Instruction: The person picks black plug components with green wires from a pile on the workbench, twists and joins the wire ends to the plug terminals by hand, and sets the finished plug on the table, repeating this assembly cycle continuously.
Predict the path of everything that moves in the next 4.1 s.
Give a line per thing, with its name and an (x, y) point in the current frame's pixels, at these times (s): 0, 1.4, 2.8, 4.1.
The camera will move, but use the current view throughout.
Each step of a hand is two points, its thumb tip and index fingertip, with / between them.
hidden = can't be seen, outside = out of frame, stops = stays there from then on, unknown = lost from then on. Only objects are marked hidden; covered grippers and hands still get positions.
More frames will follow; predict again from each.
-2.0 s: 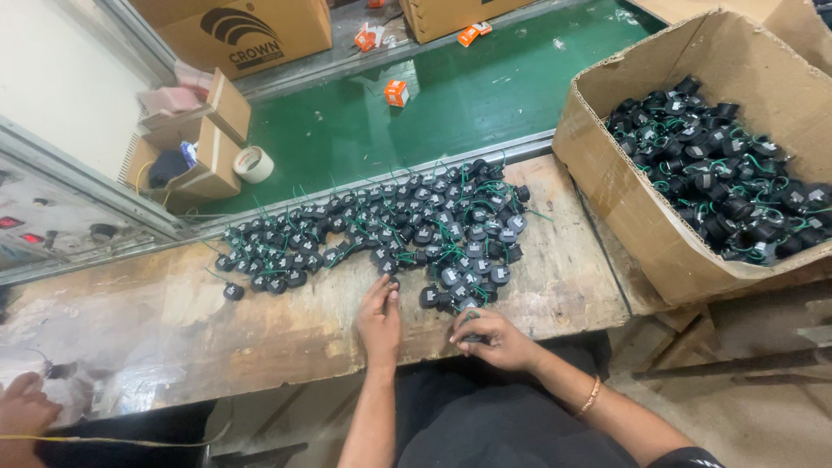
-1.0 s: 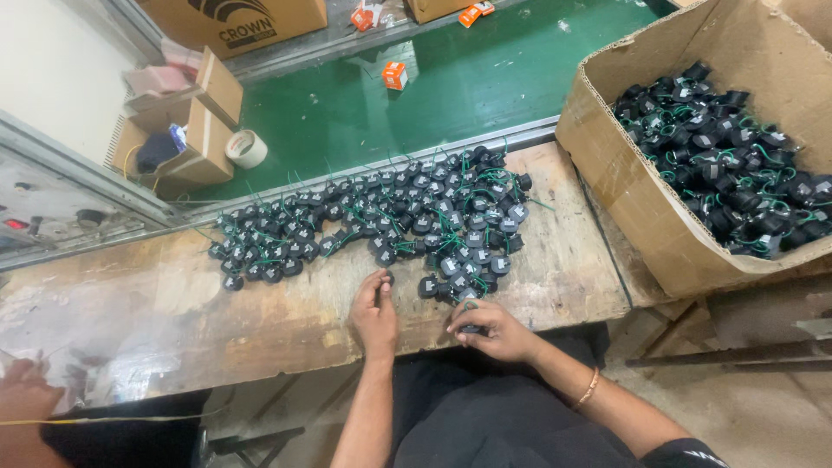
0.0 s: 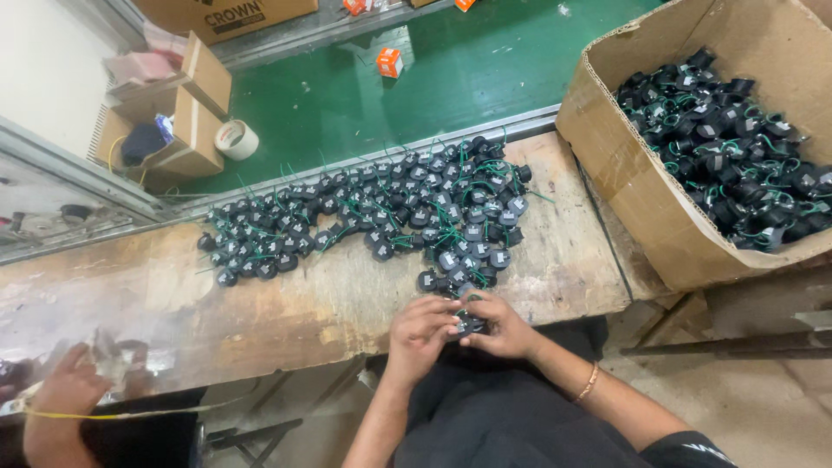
black plug with green wire: (474, 324) (491, 321) stops
black plug with green wire: (459, 326) hidden (475, 316) (475, 318)
black plug with green wire: (426, 281) (426, 281) (416, 297) (413, 296)
left hand: (454, 327)/(454, 319) (425, 291)/(418, 266) (411, 291)/(412, 283) (401, 288)/(398, 280)
right hand: (460, 345)/(457, 316) (475, 348)/(480, 324) (465, 345)/(462, 319) (464, 345)/(459, 322)

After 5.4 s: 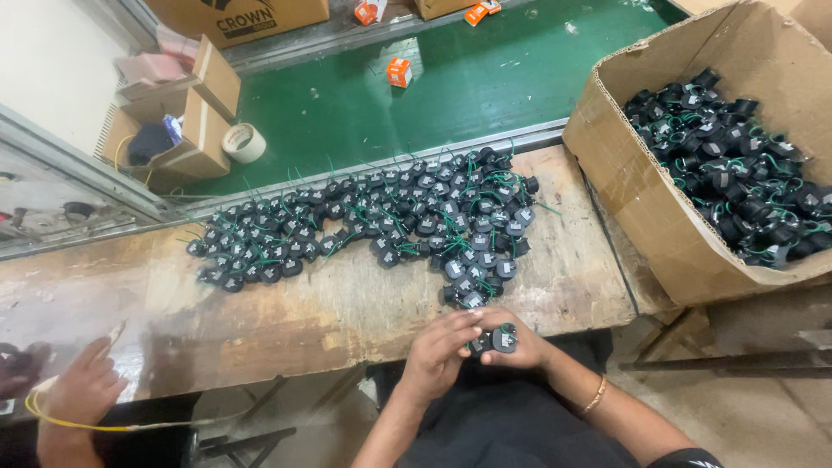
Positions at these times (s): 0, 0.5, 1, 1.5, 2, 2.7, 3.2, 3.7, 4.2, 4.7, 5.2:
black plug with green wire: (504, 338) (504, 342) (509, 320) (510, 316) (510, 316) (501, 330) (503, 327) (509, 327) (514, 328) (743, 278) hidden
black plug with green wire: (478, 343) (477, 345) (485, 320) (486, 313) (488, 307) (481, 312) (486, 307) (492, 304) (495, 310) (733, 248) hidden
black plug with green wire: (450, 295) (450, 295) (417, 298) (389, 300) (419, 333) (467, 337) (469, 326) (473, 329) (473, 335) (680, 242) hidden
left hand: (466, 344)/(474, 330) (465, 338)/(460, 326) (455, 320)/(455, 292) (384, 302)/(383, 282) (418, 312)/(408, 293) (468, 334)/(468, 321) (465, 325)/(456, 322) (462, 318)/(466, 314) (465, 328)/(463, 314) (417, 297)/(413, 288) (421, 297)/(416, 286)
right hand: (478, 363)/(465, 333) (480, 364)/(471, 340) (498, 338)/(470, 320) (498, 333)/(470, 313) (493, 332)/(472, 302) (471, 336)/(467, 312) (476, 332)/(474, 304) (480, 340)/(476, 301) (487, 343)/(481, 311) (679, 263)/(711, 240) (767, 198)/(795, 179)

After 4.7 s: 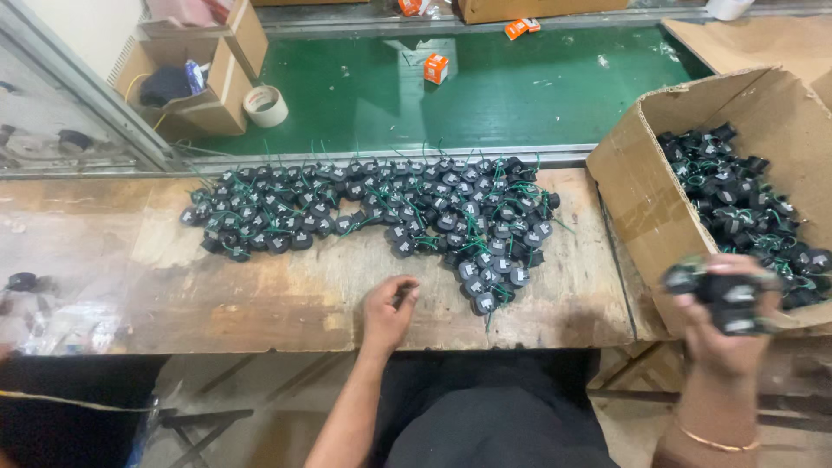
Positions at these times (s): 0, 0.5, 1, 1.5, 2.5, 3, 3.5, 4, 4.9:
black plug with green wire: hidden hidden hidden hidden (433, 296) (452, 326) (453, 335) (469, 329) (466, 335)
left hand: (416, 292)/(413, 283) (422, 293)/(418, 281) (469, 324)/(463, 279) (469, 315)/(460, 277) (425, 292)/(428, 284) (447, 309)/(455, 305) (458, 323)/(447, 310) (453, 289)/(444, 261) (430, 281)/(431, 273)
right hand: (679, 297)/(713, 281) (761, 251)/(789, 238) (537, 323)/(549, 271) (467, 311)/(500, 251) (465, 343)/(466, 326) (457, 340)/(456, 312) (456, 347)/(456, 312) (472, 345)/(468, 313) (466, 349)/(460, 315)

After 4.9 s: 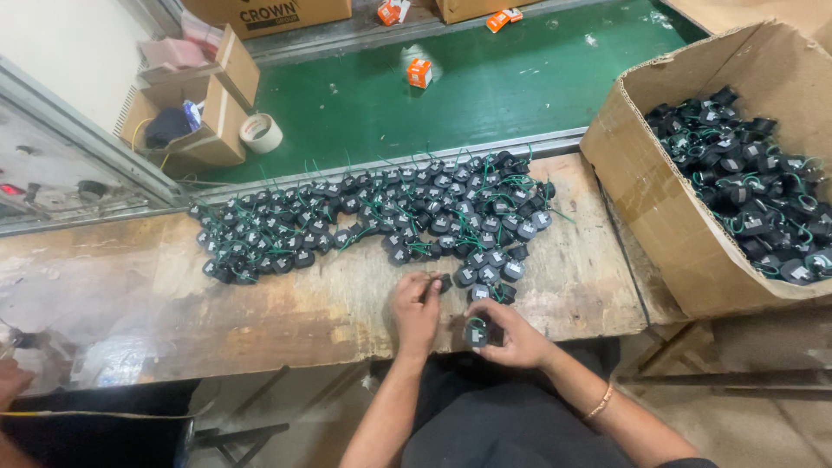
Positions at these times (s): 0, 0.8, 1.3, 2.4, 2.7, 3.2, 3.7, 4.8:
black plug with green wire: (442, 282) (460, 331) (465, 329) (468, 333) (468, 335) hidden hidden hidden
black plug with green wire: hidden hidden hidden hidden hidden (431, 254) (438, 266) (441, 289)
left hand: (437, 284)/(437, 276) (459, 320)/(458, 308) (459, 327)/(463, 315) (471, 319)/(464, 312) (472, 319)/(459, 313) (444, 277)/(415, 252) (427, 279)/(427, 271) (439, 285)/(436, 282)
right hand: (478, 349)/(469, 315) (464, 340)/(456, 302) (462, 346)/(456, 316) (466, 345)/(459, 320) (464, 347)/(459, 322) (462, 347)/(457, 325) (465, 343)/(455, 323) (468, 338)/(455, 326)

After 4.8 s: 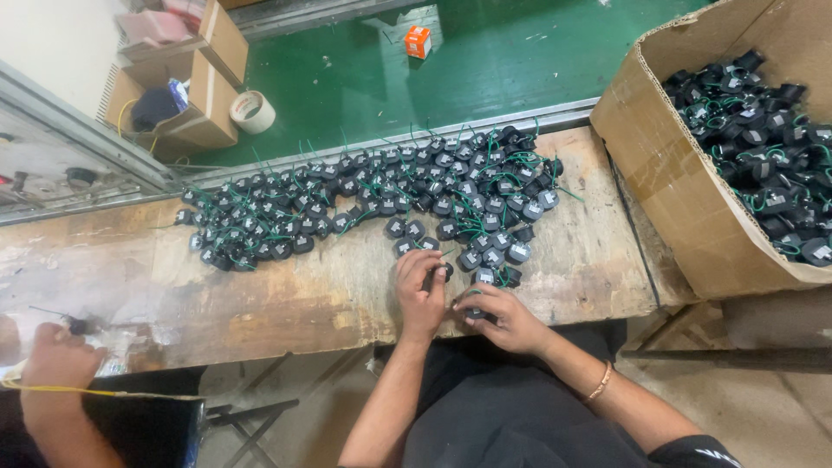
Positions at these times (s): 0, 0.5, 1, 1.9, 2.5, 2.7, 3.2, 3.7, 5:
black plug with green wire: (476, 313) (476, 314) (495, 321) (501, 324) (507, 312) (502, 319) (502, 317) (499, 324) (519, 306)
black plug with green wire: (445, 272) (446, 273) (460, 282) (486, 299) hidden hidden hidden hidden hidden
black plug with green wire: (404, 247) (404, 247) (404, 247) (404, 247) (422, 272) (428, 281) (445, 305) (477, 310) (497, 300)
black plug with green wire: (415, 229) (415, 229) (415, 229) (415, 229) (412, 256) (412, 255) (404, 263) (404, 263) (420, 286)
black plug with green wire: (428, 244) (428, 244) (428, 244) (428, 244) (430, 264) stops
left hand: (442, 268)/(439, 265) (437, 270)/(435, 266) (482, 307)/(496, 299) (418, 264)/(398, 245) (409, 265)/(408, 255) (409, 266)/(407, 255) (442, 294)/(437, 287) (473, 315)/(460, 308) (414, 275)/(413, 272)
right hand: (473, 321)/(459, 309) (469, 322)/(458, 308) (476, 333)/(471, 283) (472, 342)/(476, 322) (478, 330)/(467, 288) (474, 335)/(463, 292) (474, 336)/(468, 293) (472, 334)/(471, 309) (506, 321)/(482, 300)

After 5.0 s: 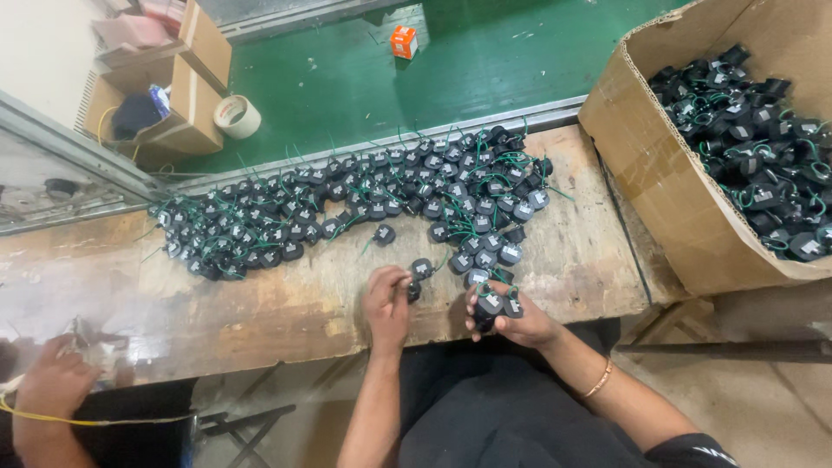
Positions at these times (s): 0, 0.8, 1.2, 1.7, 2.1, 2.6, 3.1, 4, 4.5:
black plug with green wire: (490, 302) (484, 299) (481, 302) (488, 300) (491, 298) (494, 297) (490, 299) (495, 290) (503, 289)
black plug with green wire: (412, 290) (468, 322) (466, 314) (472, 320) (477, 321) (482, 321) (478, 322) (479, 310) hidden
black plug with green wire: (421, 269) (421, 269) (421, 269) (421, 269) (420, 276) (418, 283) (422, 284) (443, 321) (479, 322)
left hand: (406, 278)/(405, 276) (464, 315)/(465, 309) (463, 304)/(455, 305) (414, 278)/(405, 268) (436, 283)/(433, 264) (431, 281)/(424, 273) (435, 283)/(429, 274) (445, 314)/(433, 307) (478, 306)/(473, 294)
right hand: (499, 323)/(475, 302) (480, 327)/(468, 297) (473, 325)/(473, 297) (482, 332)/(474, 299) (491, 331)/(476, 298) (496, 329)/(478, 295) (493, 331)/(476, 298) (500, 321)/(481, 289) (496, 327)/(491, 288)

